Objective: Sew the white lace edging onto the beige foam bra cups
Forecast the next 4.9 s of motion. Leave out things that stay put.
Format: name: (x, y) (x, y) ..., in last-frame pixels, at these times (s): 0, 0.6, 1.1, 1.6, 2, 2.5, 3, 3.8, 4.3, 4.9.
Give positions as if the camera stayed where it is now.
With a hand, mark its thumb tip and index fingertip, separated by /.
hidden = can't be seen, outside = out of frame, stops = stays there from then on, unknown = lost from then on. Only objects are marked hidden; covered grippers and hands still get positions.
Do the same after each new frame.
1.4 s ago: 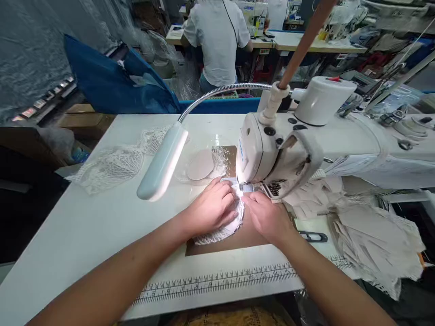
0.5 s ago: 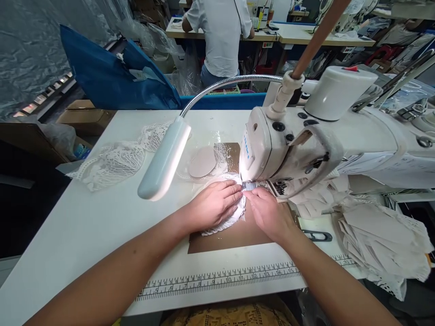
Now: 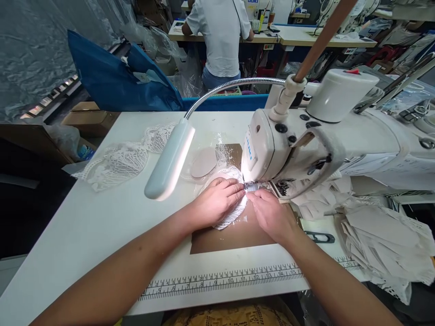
beige foam bra cup with lace: (230, 203) (228, 189) (227, 186) stops
left hand: (237, 201)/(246, 193) (236, 200)/(241, 186) (230, 205)/(221, 211) (230, 207)/(228, 211) (233, 212)/(240, 212) (237, 212)/(246, 199) (235, 214)/(244, 204) (237, 215)/(240, 210) (235, 203)/(230, 209) (234, 216)/(241, 211)
right hand: (257, 203)/(245, 194) (256, 203)/(243, 193) (259, 207)/(244, 201) (258, 210)/(241, 207) (259, 210)/(246, 209) (260, 209)/(245, 204) (261, 213)/(246, 209) (261, 215)/(245, 212) (247, 214)/(240, 211) (255, 224)/(243, 218)

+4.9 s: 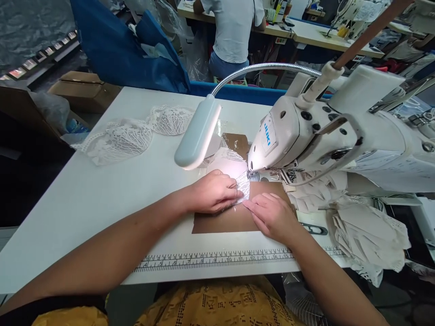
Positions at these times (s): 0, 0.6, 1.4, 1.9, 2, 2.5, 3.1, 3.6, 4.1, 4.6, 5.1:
beige foam bra cup with lace: (231, 171) (231, 169) (230, 170) (229, 165) (229, 164) (226, 160) (226, 184) (224, 183) (224, 182) (222, 178) (222, 175)
left hand: (237, 201)/(243, 198) (240, 201)/(245, 200) (240, 191)/(248, 183) (234, 189)/(249, 183) (233, 187)/(248, 183) (234, 181)/(246, 176) (239, 192)/(240, 187) (244, 196)/(250, 185) (245, 196)/(249, 186) (245, 200)/(249, 194) (244, 195)/(246, 190)
right hand: (255, 211)/(244, 205) (261, 207)/(249, 203) (258, 206)/(247, 202) (261, 197)/(248, 189) (261, 196)/(248, 186) (263, 195)/(247, 183) (262, 198)/(249, 191) (262, 203)/(251, 201) (255, 201)/(250, 199) (258, 204)/(254, 207) (257, 201)/(254, 206)

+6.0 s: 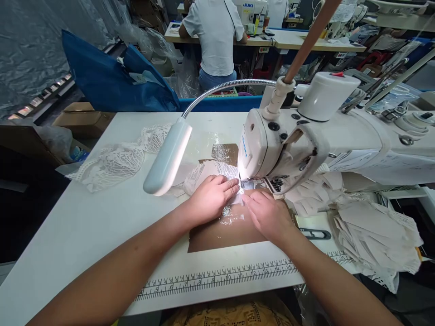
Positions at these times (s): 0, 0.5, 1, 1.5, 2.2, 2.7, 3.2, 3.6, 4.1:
beige foam bra cup with lace: (213, 178) (210, 174) (203, 183) (214, 222) (213, 241) (217, 253) (219, 257) (222, 253) (222, 228)
black thread snips: (315, 234) (315, 234) (296, 236) (303, 233) (242, 205) (235, 215) (235, 216) (244, 214) (256, 208)
left hand: (228, 195)/(239, 187) (229, 191)/(233, 178) (217, 193)/(225, 192) (214, 207)/(215, 177) (219, 216)/(221, 213) (227, 224)/(216, 231) (226, 228)/(231, 225) (201, 222)/(212, 211) (211, 189)/(221, 181)
right hand: (254, 203)/(243, 198) (253, 203)/(241, 192) (314, 244)/(296, 230) (310, 242)/(298, 230) (241, 211)/(229, 200) (230, 218)/(224, 215) (226, 222)/(225, 208) (242, 223)/(239, 221) (246, 207)/(256, 213)

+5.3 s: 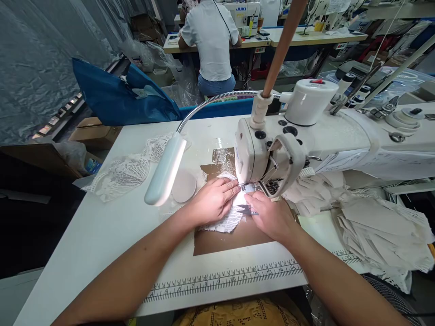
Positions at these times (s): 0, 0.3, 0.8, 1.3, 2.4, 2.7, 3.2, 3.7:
beige foam bra cup with lace: (223, 206) (222, 202) (222, 202) (221, 254) (257, 255) (259, 260) stops
beige foam bra cup with lace: (183, 187) (183, 187) (183, 187) (183, 187) (198, 226) (211, 236) (209, 237) (205, 238)
black thread snips: (247, 210) (246, 209) (248, 208) (252, 209) (241, 205) (234, 205) stops
left hand: (234, 199)/(242, 190) (231, 196)/(240, 186) (232, 200)/(235, 186) (214, 248)/(223, 225) (208, 205)/(209, 201) (210, 223)/(211, 215) (211, 215)/(204, 216) (217, 215)/(220, 216)
right hand: (256, 209)/(244, 199) (256, 210)/(242, 195) (255, 208)/(242, 197) (242, 209)/(236, 201) (229, 214)/(225, 203) (223, 215)/(224, 217) (223, 212)/(225, 213) (226, 210)/(222, 199)

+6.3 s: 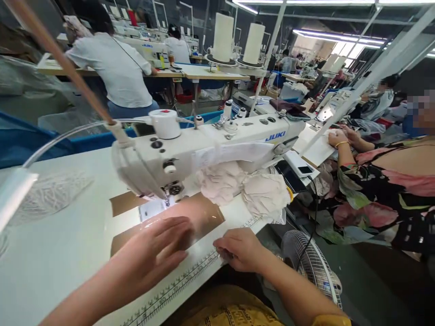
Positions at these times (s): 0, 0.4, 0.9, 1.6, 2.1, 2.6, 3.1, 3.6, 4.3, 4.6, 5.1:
black thread snips: (225, 254) (275, 222) (274, 218) (281, 223) (260, 225) (240, 226) stops
white lace and mesh cup piece: (264, 193) (274, 189) (277, 187) (239, 259) (160, 302) outside outside outside stops
white lace and mesh cup piece: hidden hidden hidden hidden hidden outside (163, 311) (175, 266) (157, 323) outside (154, 298)
left hand: (181, 252)/(192, 224) (256, 198)/(263, 182) (265, 174)/(266, 176) (225, 215)/(221, 215) (160, 260)/(157, 242) (86, 275)/(109, 257) outside/(13, 303) outside/(77, 310) outside outside/(164, 281) (145, 318)/(156, 300)
right hand: (222, 252)/(213, 246) (274, 219)/(267, 212) (278, 217)/(269, 206) (278, 219)/(273, 208) (218, 237)/(211, 222) (109, 304)/(122, 296) (169, 273)/(170, 259) (190, 322)/(189, 321) (170, 299)/(171, 295) outside/(157, 312) (165, 281)/(169, 284)

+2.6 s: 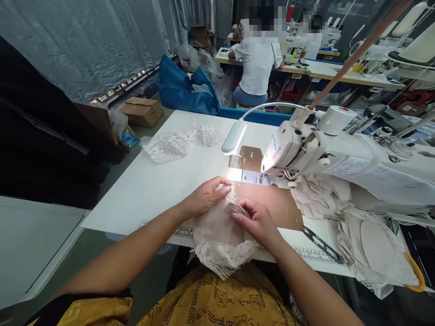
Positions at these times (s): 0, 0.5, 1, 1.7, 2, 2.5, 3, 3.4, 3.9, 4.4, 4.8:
white lace and mesh cup piece: (217, 228) (180, 209) (169, 192) stops
white lace and mesh cup piece: (230, 252) (253, 246) (280, 227) (256, 250) (255, 257) (251, 233) (250, 257) (240, 220) (252, 234) (234, 242) (236, 242)
left hand: (231, 189)/(232, 187) (194, 195)/(192, 177) (218, 232)/(224, 203) (240, 272)/(257, 256) (250, 261)/(256, 229) (246, 240)/(248, 235) (228, 267)/(218, 263) (246, 232)/(252, 213) (219, 259)/(229, 252) (236, 253)/(232, 247) (238, 232)/(240, 234)
right hand: (233, 214)/(236, 215) (269, 228)/(262, 218) (286, 274)/(280, 272) (261, 245)/(262, 242) (254, 257)/(255, 244) (268, 231)/(260, 234) (265, 249)/(268, 253) (250, 226)/(250, 230) (260, 225)/(262, 227) (244, 230)/(245, 238) (242, 229)/(244, 234)

